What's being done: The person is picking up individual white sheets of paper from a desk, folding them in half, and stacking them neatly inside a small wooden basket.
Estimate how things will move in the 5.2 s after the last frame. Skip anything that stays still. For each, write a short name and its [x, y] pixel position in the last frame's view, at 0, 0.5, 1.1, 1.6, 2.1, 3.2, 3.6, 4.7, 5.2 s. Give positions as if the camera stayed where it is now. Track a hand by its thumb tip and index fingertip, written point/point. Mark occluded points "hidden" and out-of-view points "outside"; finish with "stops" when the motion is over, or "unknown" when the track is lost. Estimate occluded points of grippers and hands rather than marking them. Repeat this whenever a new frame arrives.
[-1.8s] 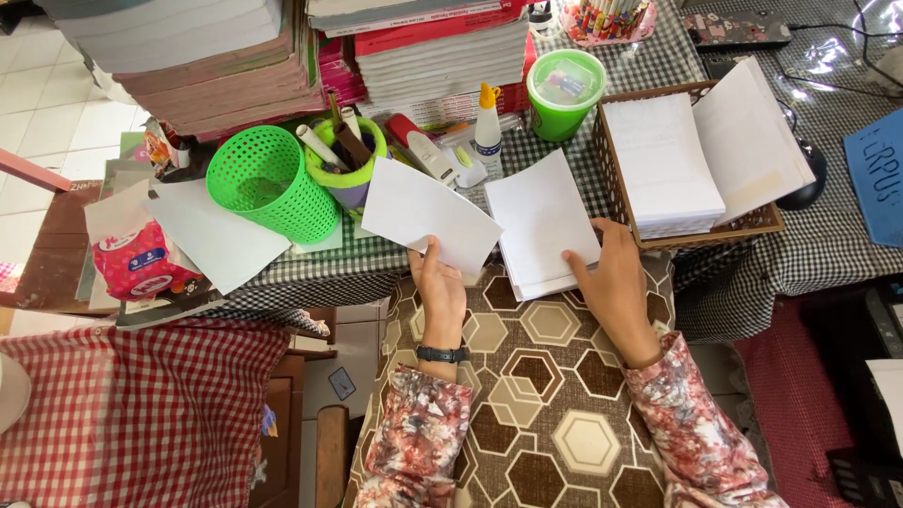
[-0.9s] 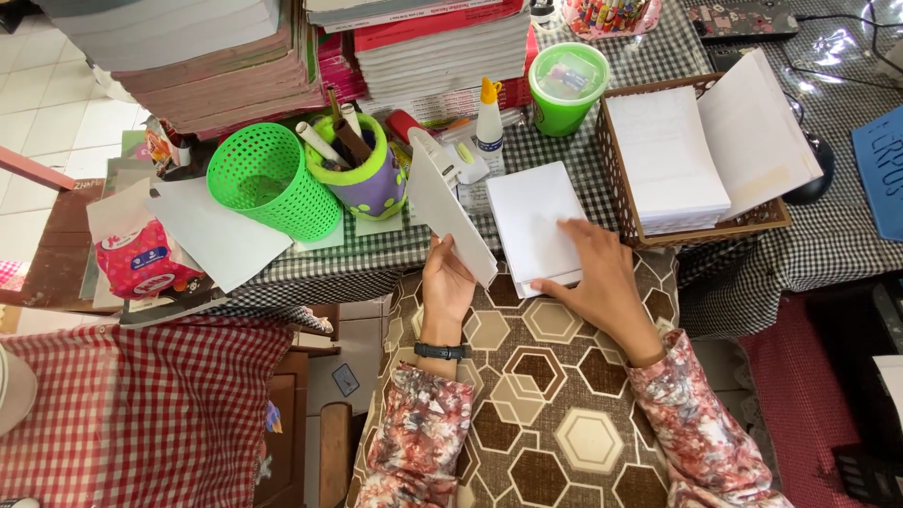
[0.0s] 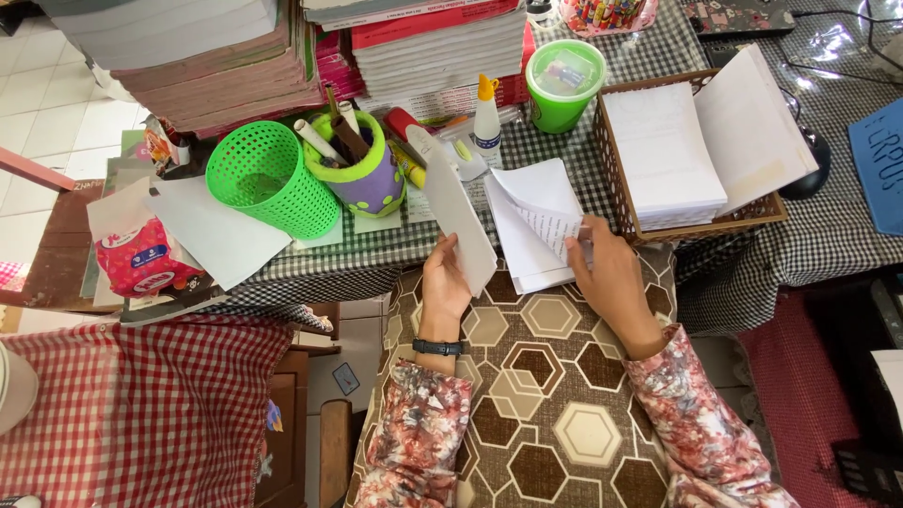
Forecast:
white paper sheets: [459, 219] [475, 219] [474, 218] [476, 218] [472, 217] [477, 218] [477, 220] [480, 227] [480, 228]
left hand: [453, 237]/[454, 223] [466, 236]/[470, 217] [460, 240]/[466, 221] [461, 241]/[466, 223] [463, 232]/[469, 212] [465, 237]/[469, 226] stops
right hand: [567, 242]/[581, 225] [529, 271]/[546, 226] [531, 274]/[541, 230] [532, 269]/[543, 228] [545, 254]/[552, 227] [540, 258]/[550, 229] [571, 243]/[555, 220] [530, 270]/[548, 238] [552, 246]/[554, 234]

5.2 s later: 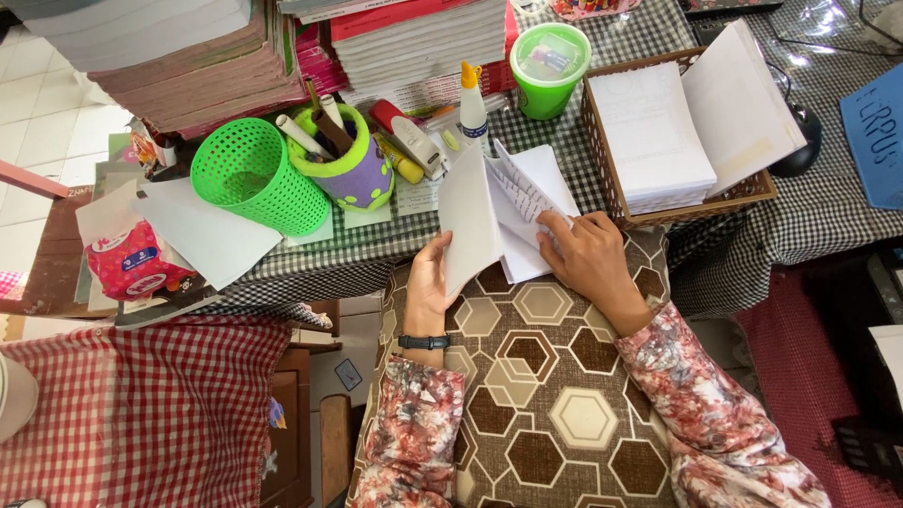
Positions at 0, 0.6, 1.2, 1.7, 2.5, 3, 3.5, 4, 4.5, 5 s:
white paper sheets: [468, 219] [484, 228] [467, 215] [460, 209] [490, 217] [490, 201] [530, 210] [541, 210] [538, 204] [540, 200]
left hand: [455, 233]/[459, 221] [469, 241]/[477, 230] [460, 225]/[471, 218] [452, 221]/[459, 213] [467, 234]/[463, 216] [488, 242]/[447, 199] [513, 224]/[494, 181] [515, 239]/[507, 220] [523, 240]/[498, 206] [525, 245]/[491, 206]
right hand: [540, 234]/[542, 221] [542, 232]/[542, 220] [535, 241]/[536, 225] [535, 238]/[550, 199] [540, 270]/[544, 249] [576, 209]/[594, 171] [588, 206]/[582, 183] [578, 224]/[579, 188] [564, 231]/[573, 192] [560, 234]/[574, 187]

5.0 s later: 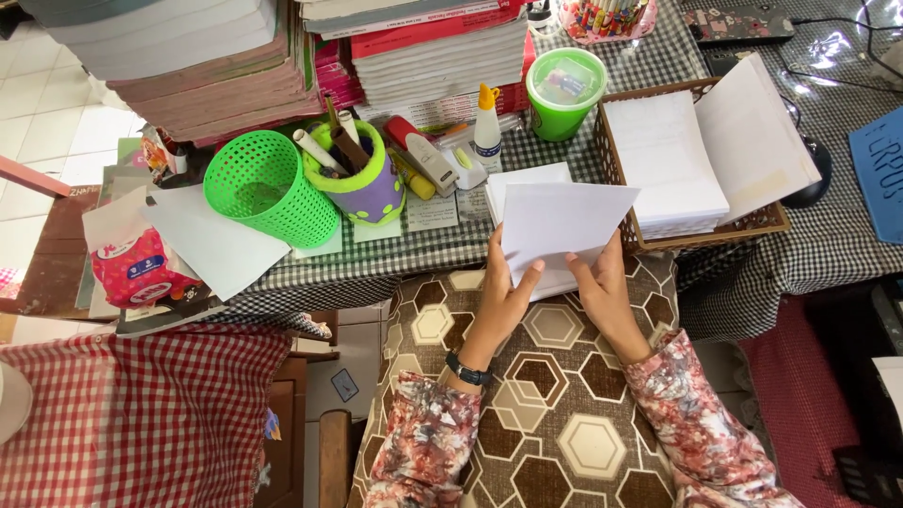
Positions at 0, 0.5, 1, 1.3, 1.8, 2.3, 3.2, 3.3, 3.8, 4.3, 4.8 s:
white paper sheets: [563, 226] [569, 225] [567, 223] [601, 205] [750, 127] [750, 120] [743, 126] [765, 137] stops
white paper sheets: hidden hidden hidden hidden [545, 231] [545, 231] [545, 231] [545, 231] [536, 228] [529, 235] [513, 236]
left hand: [540, 266]/[504, 224] [519, 264]/[516, 240] [515, 263]/[512, 246] [535, 266]/[519, 239] [523, 262]/[510, 234] [520, 261]/[513, 237] [509, 254]/[499, 232] [508, 254]/[497, 233] [508, 250]/[499, 236] [488, 243]/[470, 228] [492, 252]/[472, 226]
right hand: [574, 256]/[589, 209] [575, 256]/[601, 203] [573, 256]/[589, 210] [606, 251]/[622, 213] [797, 169]/[813, 132] [749, 170]/[783, 115] [753, 154]/[809, 107] [714, 150]/[740, 118] [547, 258]/[569, 213] [525, 278]/[545, 232] [548, 256]/[580, 214]

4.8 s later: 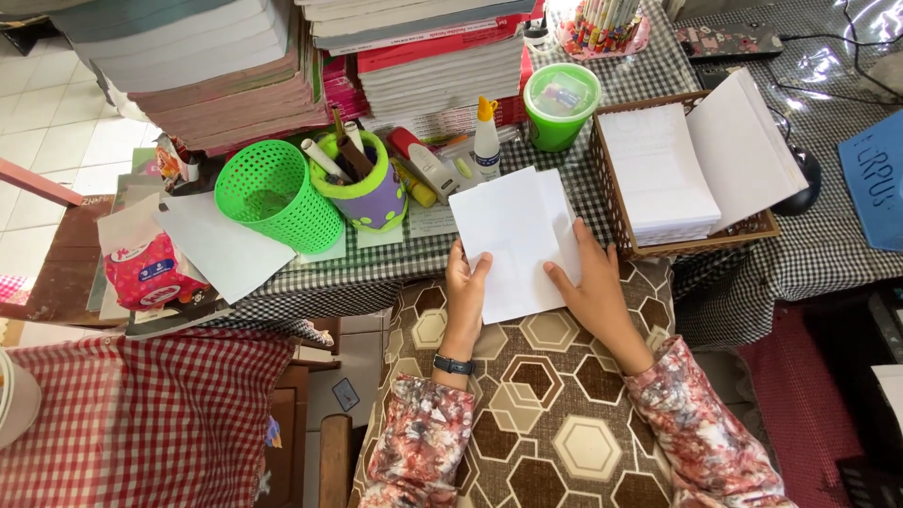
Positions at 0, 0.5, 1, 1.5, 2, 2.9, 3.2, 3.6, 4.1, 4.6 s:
white paper sheets: [514, 243] [557, 221] [564, 220] [551, 214] [773, 119] [749, 127] [749, 122] [754, 137] [750, 144] [754, 151]
left hand: [493, 258]/[474, 234] [523, 243]/[514, 215] [546, 244]/[528, 224] [521, 249]/[494, 225] [527, 242]/[511, 219] [528, 246]/[524, 228] [527, 248]/[525, 230] [527, 246]/[524, 228] [525, 248]/[525, 231] [494, 245]/[483, 227]
right hand: [547, 262]/[578, 222] [567, 243]/[589, 216] [569, 240]/[587, 200] [571, 243]/[586, 200] [811, 177]/[819, 149] [752, 172]/[760, 126] [758, 161]/[761, 125] [764, 162]/[812, 132] [758, 175]/[796, 141] [713, 160]/[751, 120]

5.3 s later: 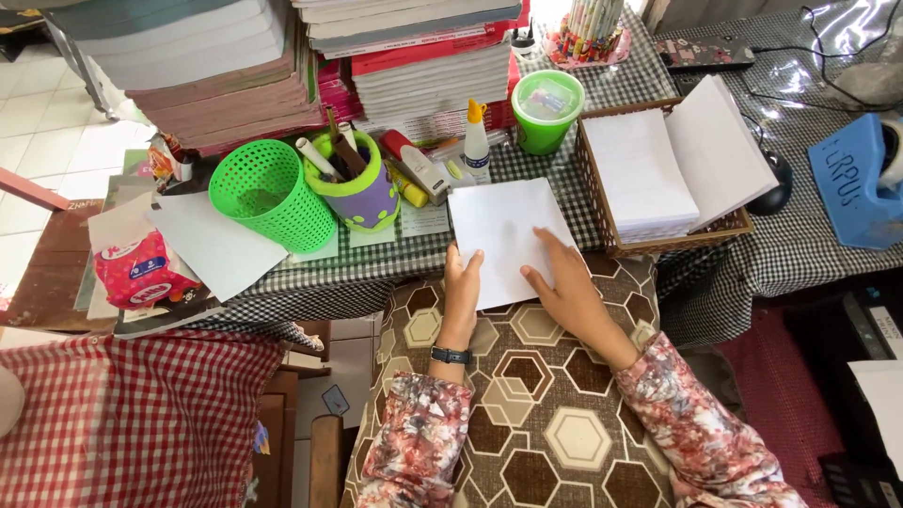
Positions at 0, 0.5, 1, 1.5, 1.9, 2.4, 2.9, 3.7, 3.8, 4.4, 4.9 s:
white paper sheets: [508, 240] [529, 193] [540, 207] [526, 210] [762, 122] [722, 130] [714, 130] [721, 141] stops
white paper sheets: hidden hidden hidden hidden [540, 213] [540, 213] [540, 213] [540, 213] [540, 213] [528, 223] [513, 246]
left hand: [487, 249]/[465, 233] [501, 223]/[481, 188] [504, 234]/[499, 217] [510, 245]/[491, 218] [526, 254]/[525, 237] [528, 255]/[529, 241] [528, 255]/[530, 241] [514, 245]/[515, 232] [495, 242]/[494, 225] [497, 253]/[474, 226] [493, 251]/[467, 230]
right hand: [523, 269]/[536, 231] [559, 223]/[566, 199] [551, 233]/[556, 192] [544, 248]/[558, 215] [779, 175]/[801, 151] [726, 189]/[724, 134] [725, 174]/[730, 127] [740, 163]/[763, 139] [734, 152]/[781, 120] [520, 270]/[540, 234] [521, 304]/[521, 268]

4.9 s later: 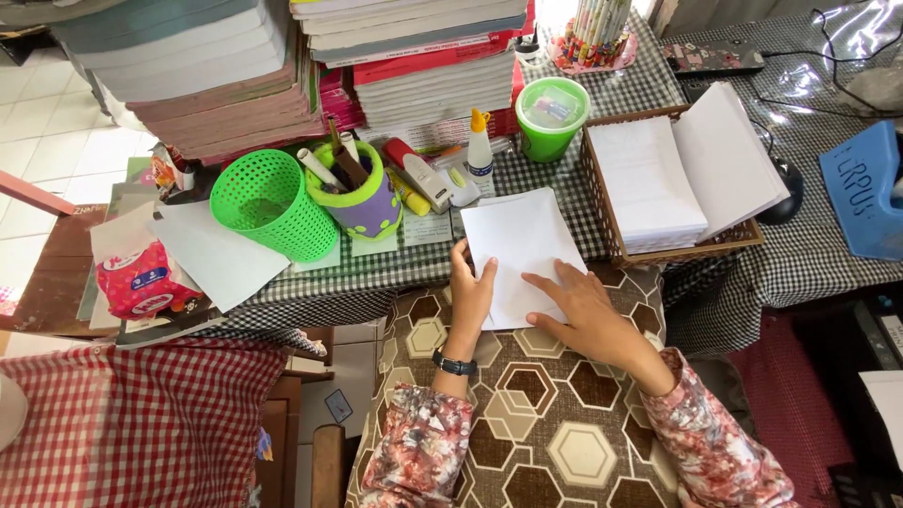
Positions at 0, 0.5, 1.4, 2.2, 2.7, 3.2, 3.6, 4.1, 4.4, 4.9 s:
white paper sheets: [516, 257] [509, 257] [504, 254] [506, 252] [511, 249] [540, 211] [550, 230] [544, 213] [532, 206] [732, 132]
left hand: [496, 262]/[470, 240] [469, 260]/[450, 240] [469, 252]/[468, 241] [464, 253]/[463, 238] [465, 253]/[464, 241] [499, 224]/[470, 184] [516, 236]/[497, 204] [510, 236]/[480, 220] [501, 245]/[488, 220] [501, 244]/[490, 230]
right hand: [525, 318]/[525, 280] [556, 288]/[562, 253] [560, 282]/[552, 258] [553, 272]/[547, 248] [576, 257]/[577, 237] [564, 232]/[587, 192] [556, 237]/[561, 219] [560, 230]/[583, 186] [553, 236]/[563, 202] [781, 181]/[781, 172]

